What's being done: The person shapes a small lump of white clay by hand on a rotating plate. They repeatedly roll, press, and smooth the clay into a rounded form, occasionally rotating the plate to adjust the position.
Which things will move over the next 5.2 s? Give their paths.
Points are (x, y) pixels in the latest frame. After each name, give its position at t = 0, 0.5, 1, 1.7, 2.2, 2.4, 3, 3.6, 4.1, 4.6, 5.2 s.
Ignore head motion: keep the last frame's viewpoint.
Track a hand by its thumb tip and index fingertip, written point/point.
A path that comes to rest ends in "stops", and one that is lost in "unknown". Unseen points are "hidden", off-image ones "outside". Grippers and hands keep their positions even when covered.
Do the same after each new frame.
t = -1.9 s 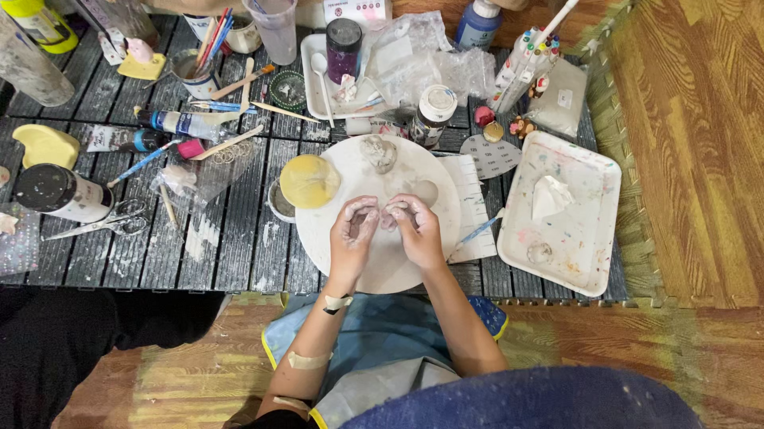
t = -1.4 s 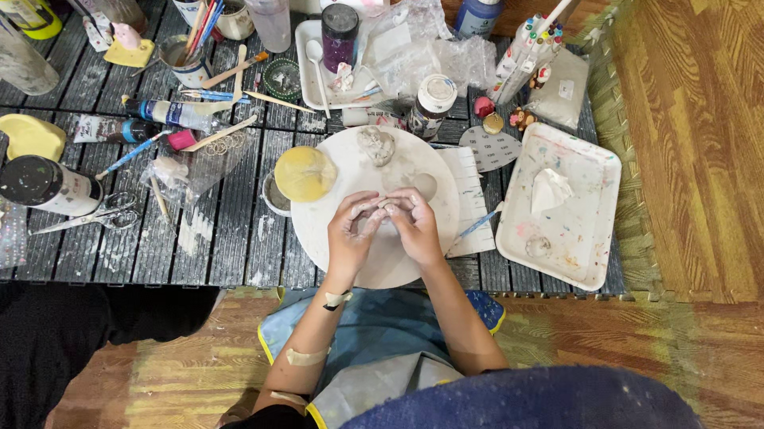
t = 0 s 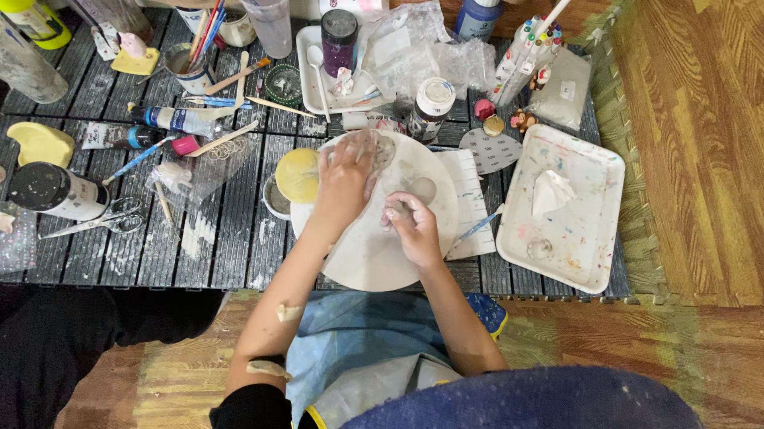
small piece of grey-white clay: (396, 209) (381, 205) (372, 212) (371, 215) (376, 215) (372, 217) (367, 210) (371, 208) (375, 209) (376, 205) (371, 212)
left hand: (373, 170)/(372, 145) (375, 218)/(377, 195) (368, 218)/(367, 207) (369, 223)/(370, 210) (372, 224)/(372, 211) (366, 219)/(361, 205) (360, 213)/(355, 195) (365, 220)/(363, 203) (367, 217)/(367, 206) stops

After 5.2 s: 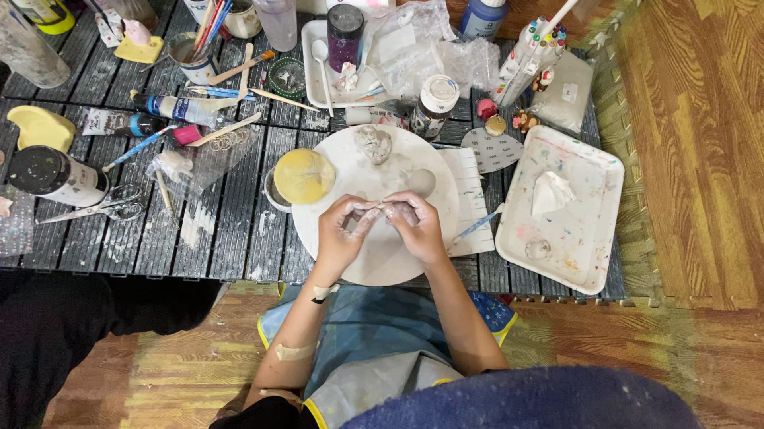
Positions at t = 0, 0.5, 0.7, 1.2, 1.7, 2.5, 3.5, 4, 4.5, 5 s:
left hand: (376, 212)/(374, 204) (375, 215)/(369, 197) (373, 214)/(362, 195) (371, 212)/(364, 198) (377, 213)/(377, 196) (371, 209)/(373, 196) (373, 212)/(374, 201) (378, 220)/(356, 219) (382, 220)/(377, 198) (388, 222)/(382, 208)
right hand: (388, 213)/(387, 201) (391, 212)/(390, 189) (386, 214)/(382, 206) (384, 215)/(384, 195) (387, 216)/(406, 169) (389, 212)/(389, 197) (394, 211)/(391, 203) (389, 216)/(386, 205) (396, 208)/(397, 203) (396, 210)/(396, 205)

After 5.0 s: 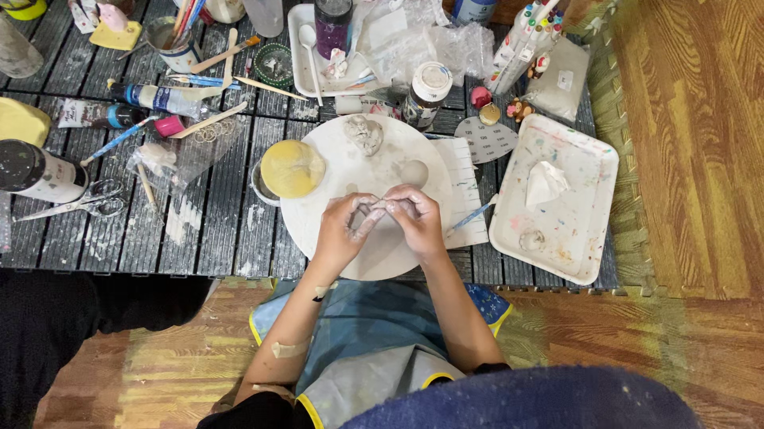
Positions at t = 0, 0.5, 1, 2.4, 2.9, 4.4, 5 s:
small piece of grey-white clay: (381, 204) (378, 201) (381, 202) (422, 190) (423, 192) hidden hidden
smooth grey-white clay ball: (413, 174) (413, 174) (413, 174) (413, 174) (418, 177) (385, 208) (386, 215)
left hand: (381, 217)/(375, 202) (375, 212)/(363, 183) (375, 213)/(362, 186) (387, 216)/(388, 199) (421, 206)/(434, 161) (392, 239)/(377, 192) (396, 241)/(388, 202)
right hand: (389, 204)/(390, 199) (386, 208)/(385, 199) (384, 206)/(382, 194) (425, 192)/(435, 189) (423, 197)/(437, 179) (401, 206)/(385, 192) (405, 206)/(380, 195)

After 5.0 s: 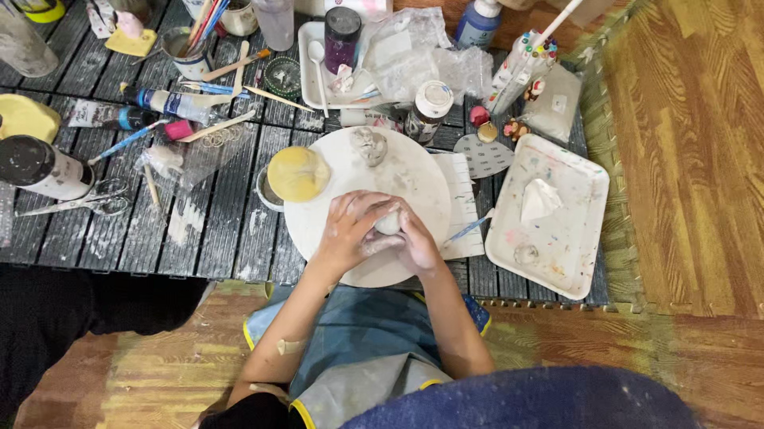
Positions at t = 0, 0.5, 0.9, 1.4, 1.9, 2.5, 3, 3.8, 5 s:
smooth grey-white clay ball: (387, 220) (386, 217) (394, 218) (397, 218) (402, 220) (405, 223) (387, 220) (394, 227) (393, 221)
right hand: (406, 211)/(382, 200) (399, 219)/(383, 198) (415, 209)/(391, 198) (417, 209)/(397, 183) (422, 208)/(402, 192) (419, 219)/(404, 190) (402, 214)/(382, 197) (405, 220)/(388, 209) (413, 210)/(383, 199)

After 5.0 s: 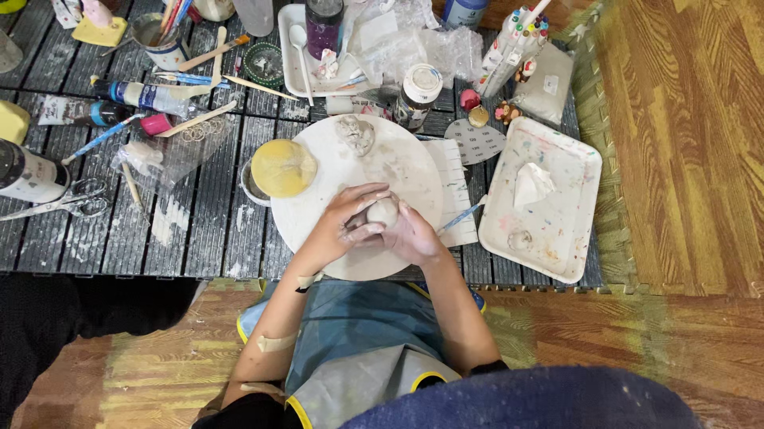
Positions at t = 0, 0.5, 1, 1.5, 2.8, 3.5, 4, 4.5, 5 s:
smooth grey-white clay ball: (382, 213) (383, 212) (385, 214) (384, 214) (382, 212) (384, 218) (392, 218) (373, 204) (333, 182)
left hand: (382, 231)/(387, 194) (382, 236)/(388, 198) (382, 239)/(366, 167) (379, 239)/(379, 182) (378, 236)/(384, 198) (380, 234)/(383, 201) (382, 236)/(386, 204) (380, 222)/(368, 188) (346, 199)/(324, 165)
right hand: (402, 202)/(371, 190) (399, 201)/(371, 191) (403, 206)/(371, 188) (397, 219)/(370, 192) (399, 207)/(373, 186) (391, 215)/(382, 184) (403, 199)/(385, 189) (402, 206)/(385, 173) (347, 157)/(352, 101)

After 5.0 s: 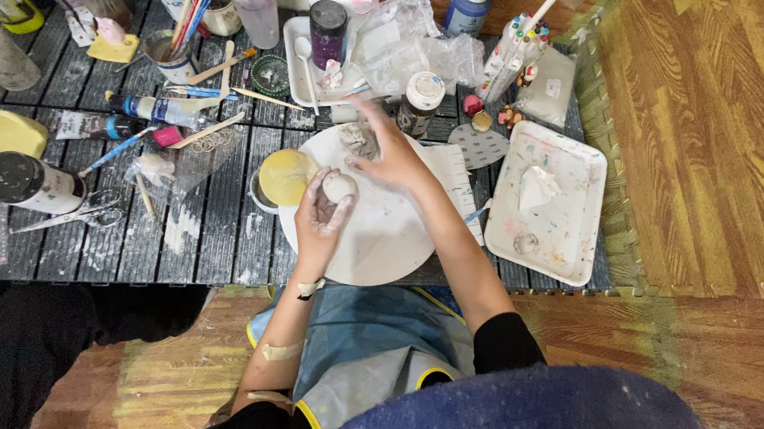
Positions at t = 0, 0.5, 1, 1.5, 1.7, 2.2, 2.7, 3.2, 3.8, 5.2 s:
smooth grey-white clay ball: (339, 187) (346, 202) (359, 197) (366, 214) (373, 213) (371, 210) (373, 213) (370, 205) (371, 206) (379, 207)
left hand: (352, 204)/(331, 170) (365, 214)/(346, 177) (369, 216)/(351, 189) (354, 207)/(354, 181) (353, 208)/(366, 181) (372, 223)/(371, 184) (376, 231)/(374, 188) (378, 227)/(367, 187) (380, 226)/(372, 189) (382, 231)/(376, 184)
right hand: (353, 163)/(358, 107) (365, 160)/(365, 111) (361, 208)/(361, 177) (356, 223)/(353, 205) (364, 220)/(363, 205) (389, 200)/(370, 197) (378, 210)/(372, 207) (376, 213)/(374, 180) (374, 219)/(372, 181) (403, 201)/(376, 186)

